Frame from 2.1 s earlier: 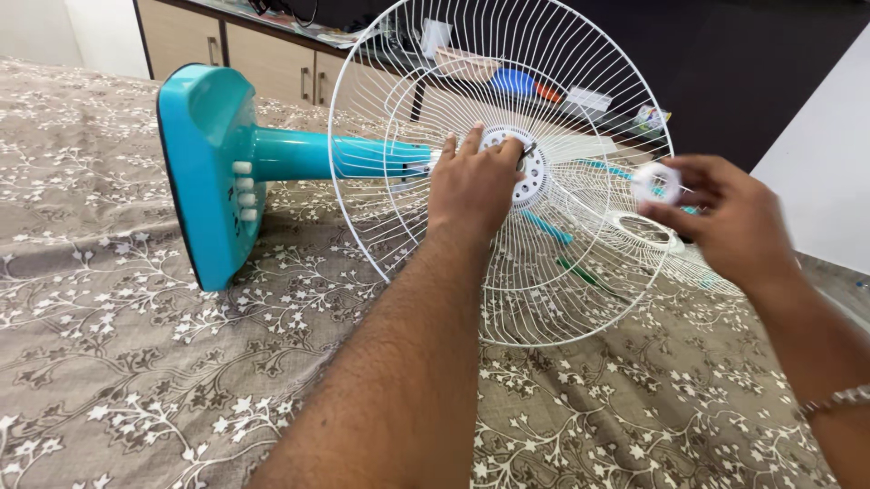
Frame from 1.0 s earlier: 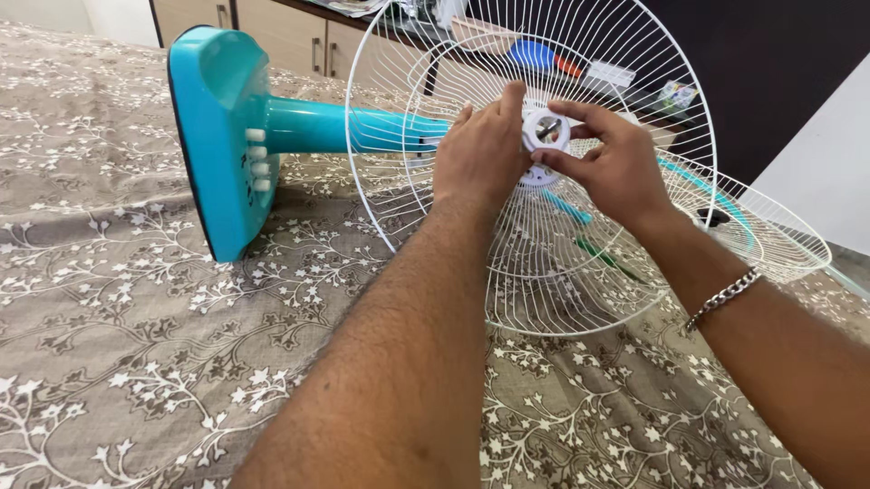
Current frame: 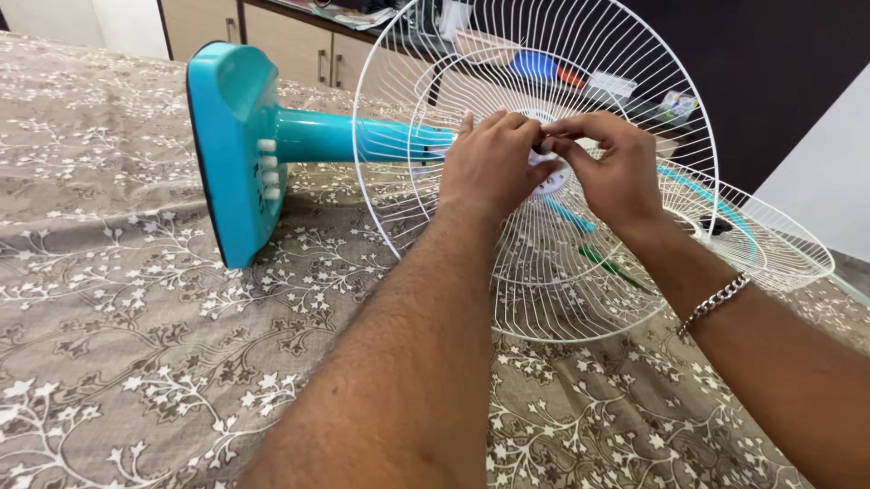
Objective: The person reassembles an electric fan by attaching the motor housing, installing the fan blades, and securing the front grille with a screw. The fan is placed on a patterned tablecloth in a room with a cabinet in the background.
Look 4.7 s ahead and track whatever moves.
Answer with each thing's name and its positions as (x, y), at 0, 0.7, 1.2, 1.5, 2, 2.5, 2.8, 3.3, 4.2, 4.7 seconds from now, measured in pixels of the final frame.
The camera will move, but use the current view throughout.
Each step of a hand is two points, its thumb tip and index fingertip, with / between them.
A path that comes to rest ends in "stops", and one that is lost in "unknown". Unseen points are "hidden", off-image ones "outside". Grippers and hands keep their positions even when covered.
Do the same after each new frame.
left hand: (559, 173)/(539, 134) (546, 175)/(543, 109) (562, 175)/(517, 90) (527, 154)/(514, 78) (565, 173)/(523, 70) (546, 156)/(525, 76) (556, 172)/(530, 76) (551, 176)/(531, 90) (565, 201)/(515, 103) (565, 205)/(522, 109)
right hand: (555, 140)/(549, 125) (555, 135)/(553, 120) (554, 134)/(553, 122) (554, 136)/(553, 123) (557, 134)/(553, 122) (554, 136)/(552, 123) (555, 136)/(551, 124) (557, 136)/(553, 124) (538, 162)/(548, 131) (539, 155)/(543, 128)

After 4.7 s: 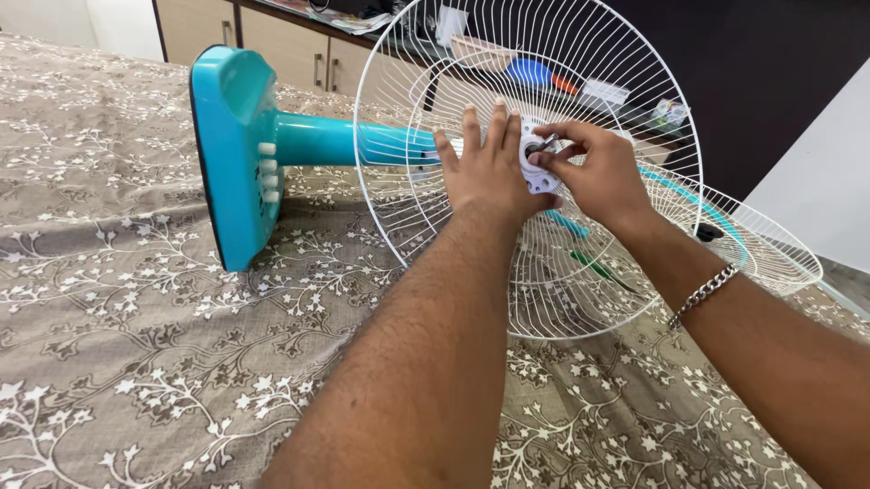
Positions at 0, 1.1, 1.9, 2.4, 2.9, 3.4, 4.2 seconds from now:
white plastic lock nut: (536, 155) (537, 160) (539, 158) (538, 157) (547, 149) (555, 160) (550, 157)
left hand: (559, 210)/(516, 116) (565, 210)/(516, 118) (561, 213)/(516, 120) (562, 214)/(517, 119) (554, 164)/(538, 113) (546, 153)/(548, 142) (544, 141)/(547, 122)
right hand: (533, 161)/(537, 134) (526, 191)/(562, 165) (532, 190)/(541, 141) (527, 182)/(563, 162) (546, 169)/(565, 158) (529, 176)/(564, 159) (524, 182)/(553, 136)

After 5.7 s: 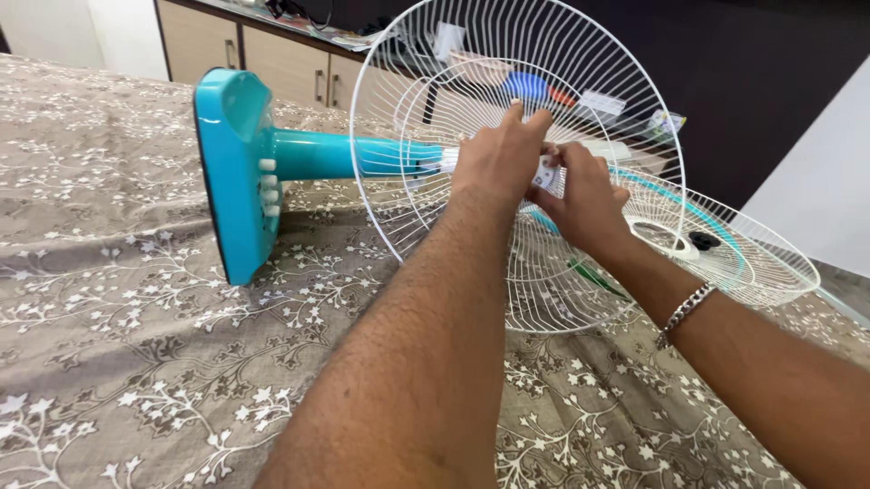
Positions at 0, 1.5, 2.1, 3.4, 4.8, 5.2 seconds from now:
left hand: (526, 164)/(534, 129) (526, 173)/(535, 131) (528, 176)/(534, 132) (530, 169)/(534, 138) (519, 176)/(521, 136) (520, 220)/(503, 130)
right hand: (520, 196)/(545, 158) (521, 198)/(543, 137) (522, 196)/(543, 149) (524, 206)/(550, 161) (519, 188)/(537, 152) (514, 180)/(530, 145)

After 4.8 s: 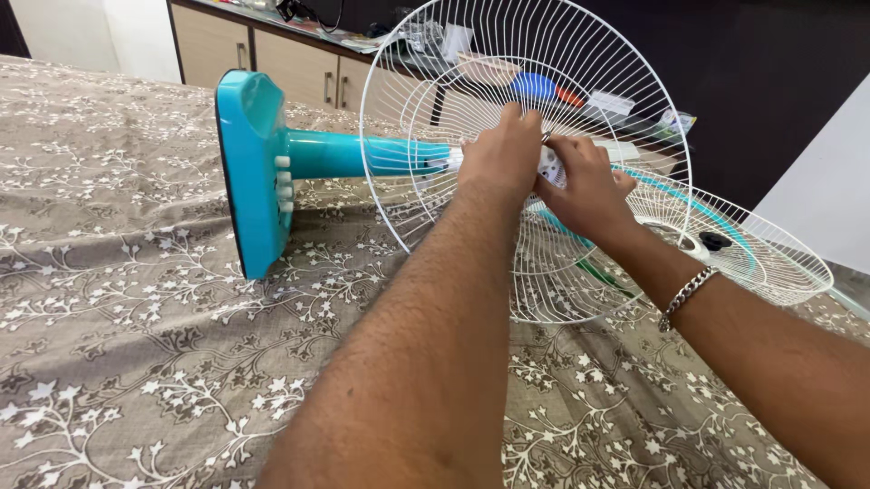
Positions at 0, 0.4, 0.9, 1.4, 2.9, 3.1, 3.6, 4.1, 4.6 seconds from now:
left hand: (525, 170)/(526, 131) (527, 214)/(509, 125) (530, 213)/(502, 122) (526, 215)/(503, 125) (541, 153)/(544, 136) (538, 147)/(543, 111) (541, 161)/(544, 111) (537, 141)/(539, 111) (544, 150)/(537, 107)
right hand: (525, 182)/(543, 147) (520, 175)/(535, 140) (519, 183)/(544, 139) (515, 181)/(552, 172) (518, 198)/(544, 151) (522, 189)/(542, 138) (524, 193)/(548, 137) (527, 192)/(546, 121) (525, 181)/(545, 121)

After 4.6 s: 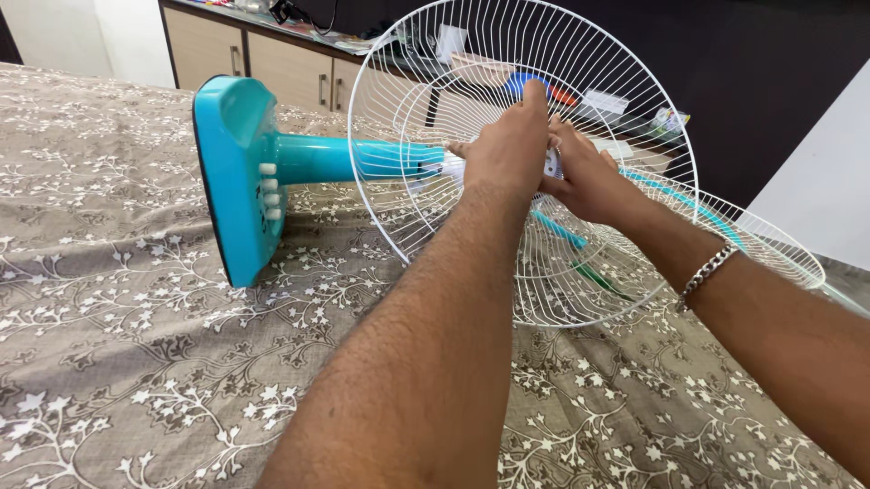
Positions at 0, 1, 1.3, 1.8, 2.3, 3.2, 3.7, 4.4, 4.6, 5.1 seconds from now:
left hand: (541, 156)/(533, 113) (533, 141)/(533, 108) (531, 146)/(531, 113) (539, 142)/(532, 112) (530, 142)/(532, 110) (540, 143)/(529, 107) (537, 142)/(531, 109) (536, 136)/(530, 109) (540, 146)/(531, 113) (533, 142)/(532, 119)
right hand: (522, 186)/(541, 126) (512, 183)/(546, 132) (526, 181)/(532, 134) (543, 184)/(534, 135) (521, 190)/(534, 142) (545, 182)/(532, 136) (541, 182)/(533, 136) (547, 180)/(537, 137) (546, 182)/(535, 135) (511, 192)/(539, 174)

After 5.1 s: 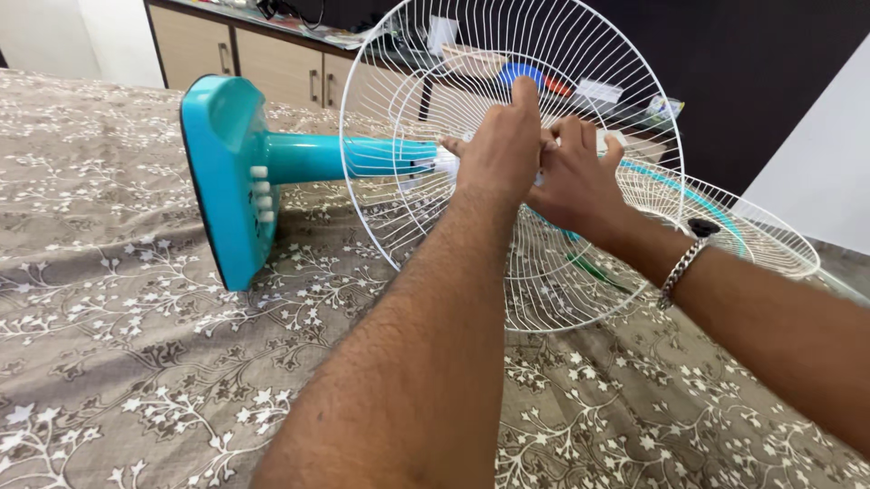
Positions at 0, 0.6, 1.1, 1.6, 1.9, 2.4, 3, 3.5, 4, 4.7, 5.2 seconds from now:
white plastic lock nut: (537, 170) (542, 160) (540, 160) (538, 161) (540, 158) (544, 152) (543, 162) (544, 175) (537, 169) (527, 162) (532, 164)
left hand: (526, 134)/(525, 111) (537, 159)/(537, 136) (534, 166)/(534, 137) (539, 154)/(537, 137) (538, 155)/(538, 140) (553, 158)/(541, 145) (540, 164)/(541, 145) (536, 145)/(538, 139) (545, 149)/(532, 128) (539, 188)/(515, 139) (531, 194)/(529, 144)
right hand: (505, 185)/(533, 167) (533, 183)/(524, 154) (531, 178)/(539, 131) (510, 177)/(543, 172) (527, 178)/(539, 149) (556, 161)/(544, 147) (538, 187)/(546, 152) (510, 182)/(537, 170) (519, 177)/(543, 175) (532, 144)/(529, 134) (538, 148)/(539, 140)

